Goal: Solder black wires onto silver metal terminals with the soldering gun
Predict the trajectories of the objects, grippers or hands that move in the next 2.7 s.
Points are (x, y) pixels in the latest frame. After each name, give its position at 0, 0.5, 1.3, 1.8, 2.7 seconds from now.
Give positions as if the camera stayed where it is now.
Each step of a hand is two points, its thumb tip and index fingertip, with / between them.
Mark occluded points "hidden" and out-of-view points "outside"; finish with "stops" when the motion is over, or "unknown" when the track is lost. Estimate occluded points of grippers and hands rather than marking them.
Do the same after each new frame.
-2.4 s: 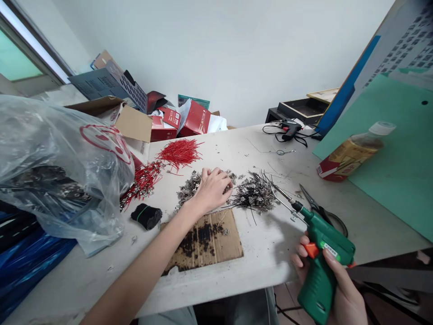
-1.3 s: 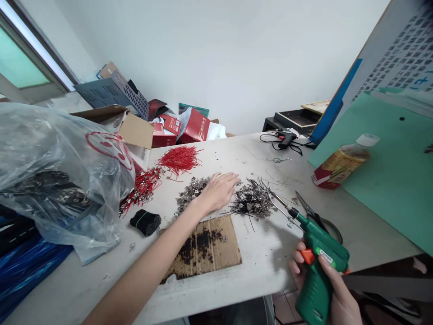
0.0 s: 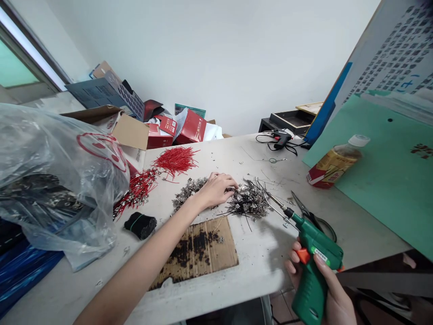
left hand: (235, 192)/(238, 190) (228, 187)/(227, 189) (226, 186)/(228, 188) (230, 191)/(231, 194) (262, 228)/(256, 182)

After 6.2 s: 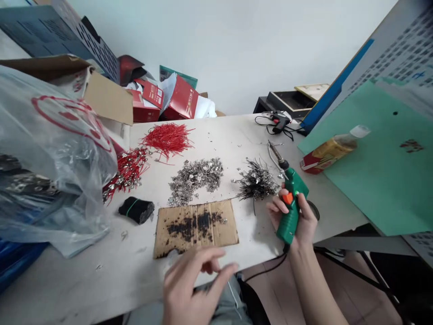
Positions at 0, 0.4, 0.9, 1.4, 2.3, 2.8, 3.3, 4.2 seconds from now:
green soldering gun: (292, 199) (297, 200) (296, 200) (297, 200) (297, 198) (298, 198) (358, 171) (288, 133)
small silver terminal: hidden hidden (239, 175) (240, 177) (223, 193) (219, 209) stops
left hand: (231, 248)/(231, 246) (236, 170)/(244, 166) (233, 171)/(237, 174) (234, 178)/(235, 181) (212, 198)/(218, 197) (208, 239)/(211, 219) (227, 250)/(224, 233) (208, 216)/(211, 217)
right hand: (299, 194)/(291, 185) (302, 194)/(296, 186) (302, 194)/(292, 186) (302, 192)/(293, 186) (302, 192)/(296, 187) (304, 191)/(294, 185) (376, 175)/(356, 163) (293, 131)/(283, 133)

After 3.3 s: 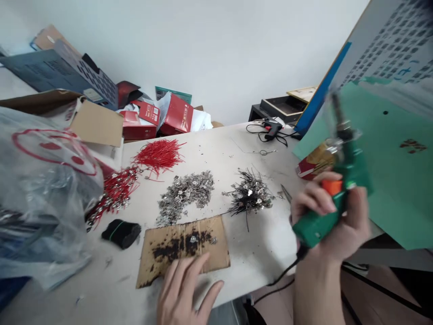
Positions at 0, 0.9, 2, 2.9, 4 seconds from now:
green soldering gun: (342, 185) (265, 146) (258, 148) (247, 156) (247, 155)
left hand: (213, 280)/(209, 260) (193, 239)/(197, 240) (214, 237)/(214, 234) (127, 251)/(125, 240) (175, 252)/(179, 249)
right hand: (360, 191)/(339, 175) (270, 144)/(260, 147) (262, 147)/(255, 149) (255, 155)/(246, 153) (246, 157)/(242, 155)

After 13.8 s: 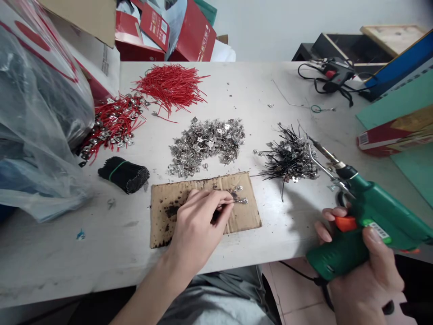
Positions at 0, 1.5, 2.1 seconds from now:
small silver terminal: (239, 189) (239, 188) (280, 145)
small silver terminal: (244, 200) (244, 202) (281, 158)
pair of short black wires: (231, 197) (231, 197) (269, 155)
left hand: (229, 202)/(233, 203) (228, 203)/(234, 203) (274, 158)/(280, 154)
right hand: (365, 230)/(351, 205) (368, 226)/(355, 205) (370, 223)/(358, 200)

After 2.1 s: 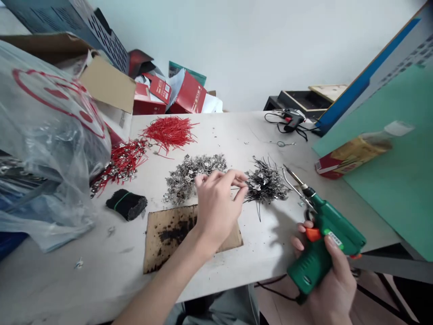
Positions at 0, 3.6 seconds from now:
green soldering gun: (326, 238) (308, 247)
left hand: (245, 186)/(247, 183) (181, 244)/(171, 234)
right hand: (325, 235)/(318, 217) (269, 247)/(276, 230)

